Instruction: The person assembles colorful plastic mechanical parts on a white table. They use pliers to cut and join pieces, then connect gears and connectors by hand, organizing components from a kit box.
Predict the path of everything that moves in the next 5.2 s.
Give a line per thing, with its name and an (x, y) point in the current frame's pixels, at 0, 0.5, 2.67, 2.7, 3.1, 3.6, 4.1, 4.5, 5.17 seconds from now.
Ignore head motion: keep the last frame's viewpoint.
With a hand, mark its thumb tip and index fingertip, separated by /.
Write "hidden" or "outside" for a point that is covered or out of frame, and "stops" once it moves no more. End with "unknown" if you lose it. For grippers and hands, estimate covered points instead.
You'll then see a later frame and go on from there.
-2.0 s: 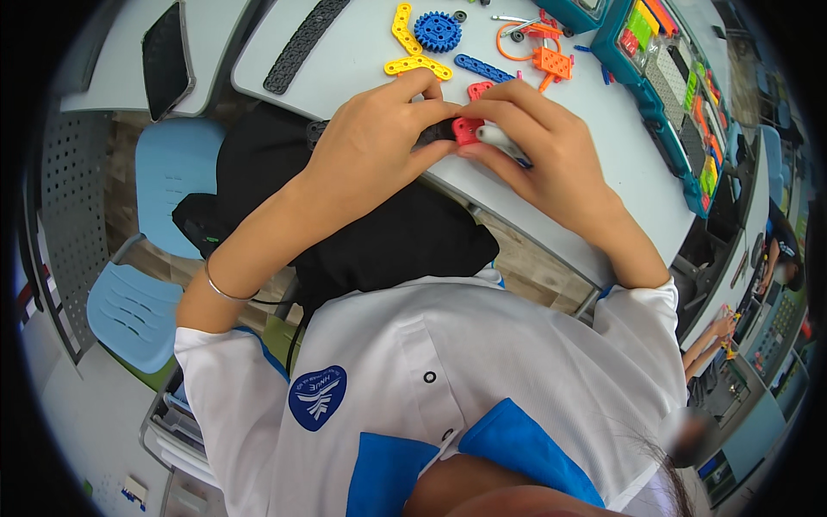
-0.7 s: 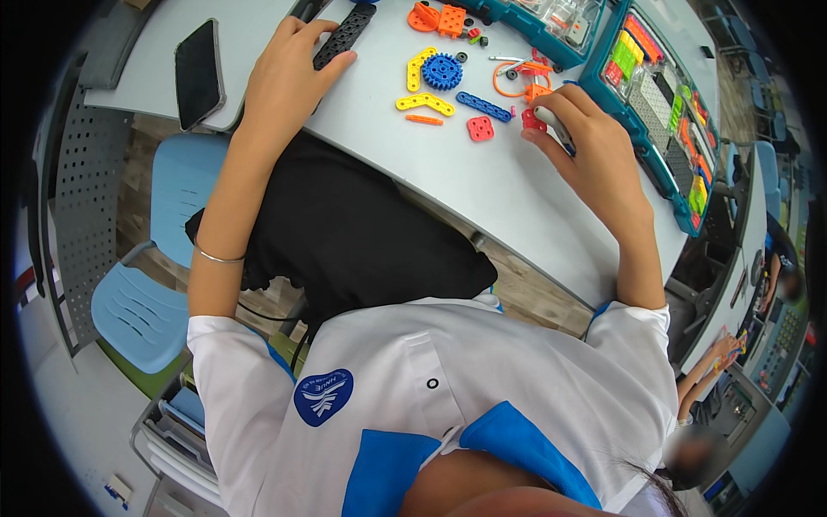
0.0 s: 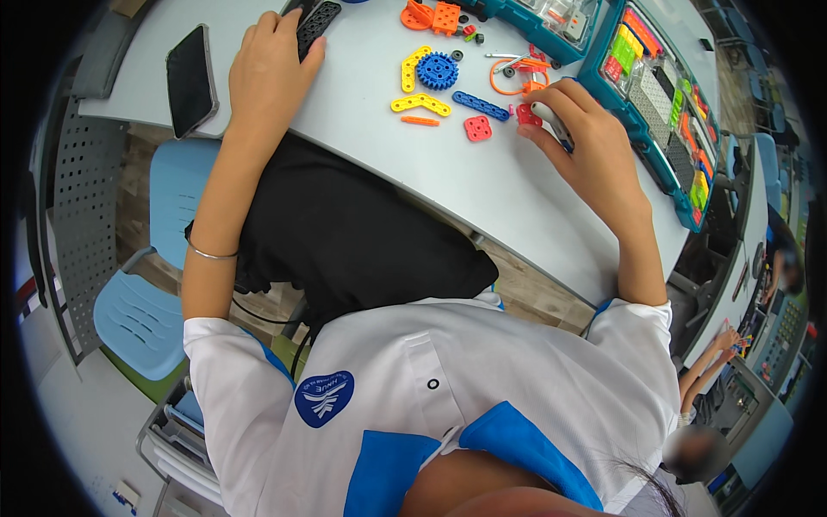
blue-handled grey pliers: (554, 124) (561, 141) (552, 131) (551, 132) (552, 123) (518, 154) (522, 148) (559, 157) (557, 109)
black perforated strip: (295, 10) (284, 70) stops
black perforated strip: (315, 27) (296, 71) stops
red square plate: (529, 115) (503, 102) (417, 64) (414, 61) (436, 59) (467, 104) (476, 96) (452, 70) (415, 35)
thin metal axle: hidden hidden (437, 53) (433, 52) (461, 64) (484, 112) (494, 112) (472, 84) (437, 46)
left hand: (320, 33)/(305, 10) (505, 126)/(510, 100) (411, 42)/(426, 56) (407, 42)/(424, 56) (443, 70)/(453, 65) (468, 133)/(478, 96) (470, 118)/(488, 95) (393, 13)/(407, 10) (424, 53)/(417, 38)
right hand: (525, 129)/(533, 104) (504, 137)/(514, 88) (534, 136)/(535, 94) (534, 136)/(532, 92) (528, 131)/(531, 90) (480, 171)/(490, 139) (485, 153)/(489, 172) (530, 127)/(538, 167) (538, 118)/(532, 79)

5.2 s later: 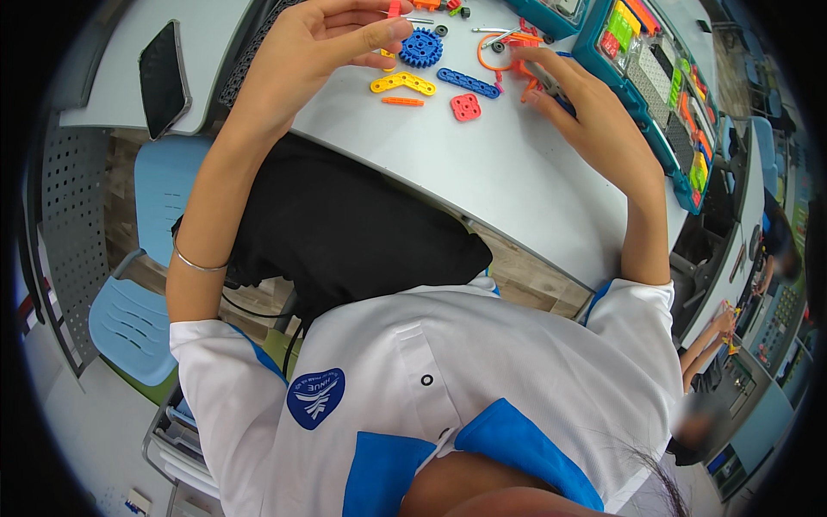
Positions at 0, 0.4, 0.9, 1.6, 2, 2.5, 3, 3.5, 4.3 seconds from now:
blue-handled grey pliers: (550, 85) (523, 109) (520, 128) (529, 118) (511, 123) (508, 134) (513, 136) (507, 146) (538, 168)
red square plate: (394, 10) (463, 97) (462, 117) (445, 138) (458, 142) (457, 151) (459, 156) (454, 165) (468, 140)
thin metal axle: (419, 21) (475, 102) (474, 126) hidden hidden hidden hidden hidden (478, 128)
left hand: (404, 28)/(397, 14) (450, 124)/(470, 78) (460, 141)/(472, 106) (444, 156)/(455, 119) (461, 163)/(466, 126) (465, 172)/(465, 134) (458, 177)/(458, 143) (456, 185)/(458, 150) (459, 163)/(468, 118)
right hand: (531, 96)/(523, 54) (492, 115)/(482, 89) (481, 127)/(471, 137) (481, 127)/(490, 107) (466, 137)/(473, 119) (462, 150)/(465, 132) (463, 152)/(468, 137) (463, 163)/(476, 152) (493, 159)/(488, 131)

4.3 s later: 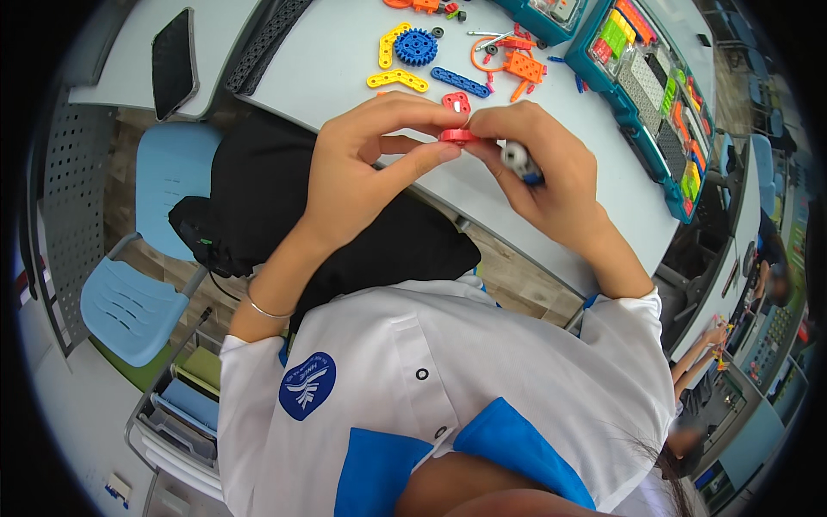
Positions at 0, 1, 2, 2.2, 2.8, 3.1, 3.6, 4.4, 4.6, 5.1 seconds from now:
blue-handled grey pliers: (522, 163) (529, 141) (534, 81) (543, 77) (561, 98) stops
red square plate: (456, 136) (375, 233) (379, 15) (400, 43) (435, 63) (427, 126) (436, 123) stops
red square plate: (455, 103) (455, 103) (455, 103) (455, 103) (459, 109) (466, 117) (469, 108) (438, 122) stops
yellow angled strip: (398, 78) (398, 78) (398, 78) (398, 78) (398, 78) (398, 78) (398, 78) (398, 78) (418, 75) (411, 86)
thin metal axle: (467, 124) hidden hidden (499, 71) hidden hidden hidden hidden hidden hidden
left hand: (446, 157)/(456, 114) (383, 212)/(382, 195) (384, 26)/(382, 3) (408, 58)/(406, 25) (433, 92)/(444, 48) (427, 148)/(444, 108) (417, 71)/(420, 26) (415, 50)/(412, 20) (418, 63)/(420, 21) (424, 57)/(428, 17)
right hand: (480, 155)/(473, 125) (516, 106)/(516, 136) (511, 75)/(521, 61) (526, 74)/(533, 58) (454, 124)/(461, 96) (458, 133)/(472, 105) (457, 130)/(472, 98) (433, 141)/(435, 107) stops

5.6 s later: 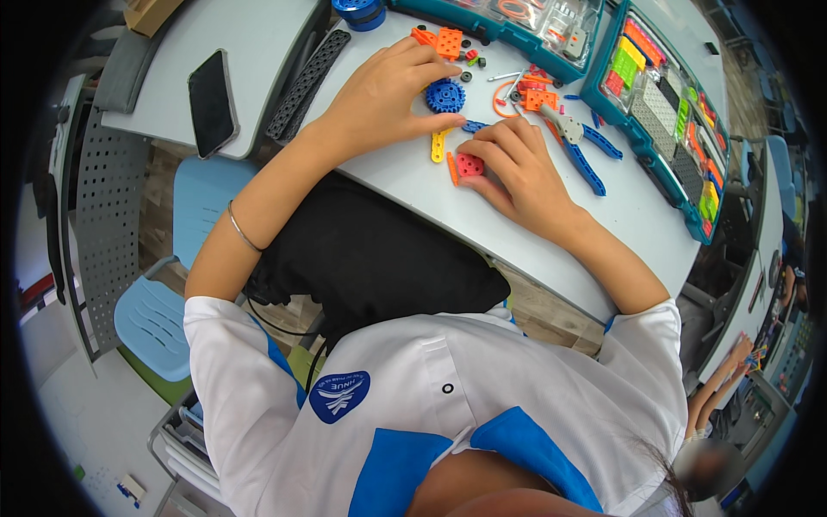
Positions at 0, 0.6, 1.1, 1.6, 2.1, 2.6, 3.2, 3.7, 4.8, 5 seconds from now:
stacked blue gears: (445, 97) (447, 98) (393, 39) stops
white side table: (230, 28) (230, 28) (230, 28) (225, 22) (226, 16) (233, 24) (249, 23) (234, 26) (227, 21) (227, 21)
white work table: (485, 213) (485, 213) (485, 213) (485, 213) (485, 213) (485, 213) (540, 153) (516, 152) (529, 153) (527, 152)
left hand: (451, 116)/(458, 71) (439, 111)/(452, 78) (395, 52)/(379, 16) (187, 116)/(164, 136) (188, 113)/(175, 130) (194, 123)/(180, 137) (203, 121)/(189, 134) (192, 129)/(178, 143) (279, 132)/(276, 121) (286, 130)/(281, 123)
right hand: (465, 183)/(466, 154) (470, 179)/(471, 151) (470, 180)/(470, 152) (458, 175)/(462, 146) (463, 164)/(457, 139) (461, 171)/(462, 132) (703, 229)/(697, 223) (694, 223)/(689, 220) (701, 205)/(691, 200) (701, 204)/(691, 199)

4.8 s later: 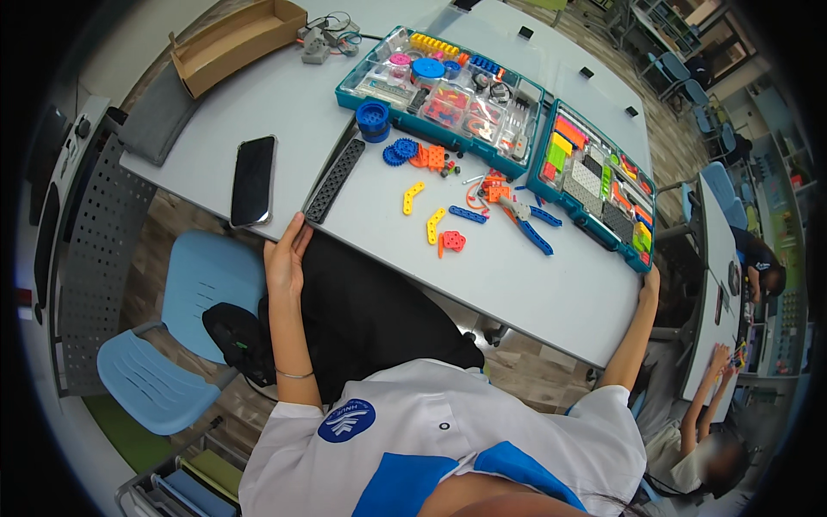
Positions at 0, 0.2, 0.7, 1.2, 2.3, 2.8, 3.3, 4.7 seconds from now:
blue perforated strip: (468, 215) (468, 215) (468, 215) (468, 215) (468, 215) (468, 215) (468, 215) (480, 226)
white work table: (491, 239) (491, 238) (489, 239) (487, 236) (493, 244) (500, 235) (485, 265) (485, 265)
left hand: (298, 216)/(292, 208) (304, 216)/(297, 210) (304, 223)/(300, 219) (292, 224)/(290, 230) (284, 230)/(287, 237) (293, 219)/(296, 233) (343, 180)/(310, 146) (394, 151)/(399, 139)
right hand: (645, 250)/(635, 250) (645, 250)/(635, 250) (644, 243)/(634, 244) (643, 229)/(633, 235) (645, 188)/(644, 180) (666, 208)/(658, 202) (569, 238)/(571, 220) (477, 230)/(479, 220)

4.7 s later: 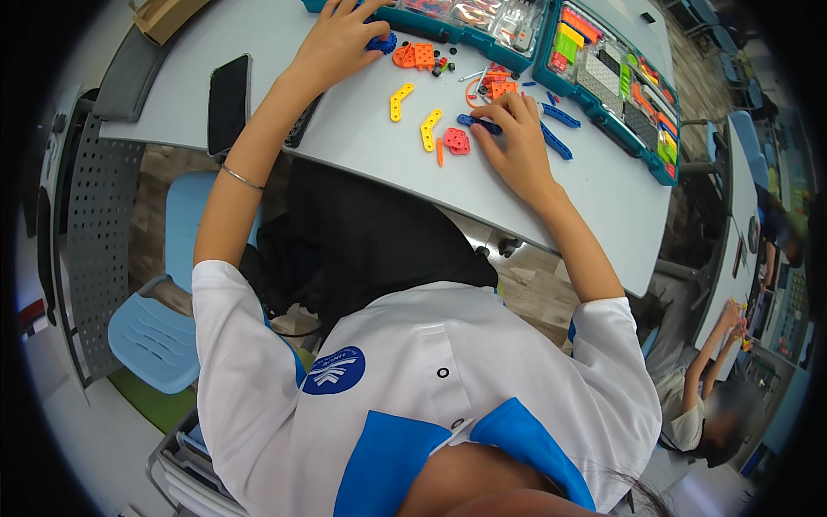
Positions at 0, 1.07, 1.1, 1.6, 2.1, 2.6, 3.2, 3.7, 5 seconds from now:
red square plate: (455, 142) (465, 143) (464, 145) (365, 79) (365, 64) (357, 60) stops
red square plate: (457, 141) (466, 141) (466, 143) (365, 77) (365, 61) (357, 57) stops
blue perforated strip: (479, 124) (488, 137) (488, 138) (480, 129) (384, 95) (369, 83) (361, 74) stops
red connector with metal axle: (498, 74) (498, 74) (498, 74) (498, 74) hidden hidden (496, 70) (438, 83) (453, 84)
left hand: (375, 50)/(379, 36) (463, 154)/(461, 131) (463, 153)/(460, 132) (367, 80)/(358, 67) (375, 65)/(363, 50) (354, 90)/(345, 77) (363, 83)/(351, 71) (433, 104)/(429, 78) (437, 100)/(433, 97)
right hand: (477, 130)/(479, 119) (483, 139)/(486, 129) (482, 141)/(486, 130) (477, 132)/(482, 122) (391, 99)/(384, 90) (440, 56)/(435, 45) (490, 68)/(491, 61) (446, 92)/(445, 80) (453, 109)/(458, 93)

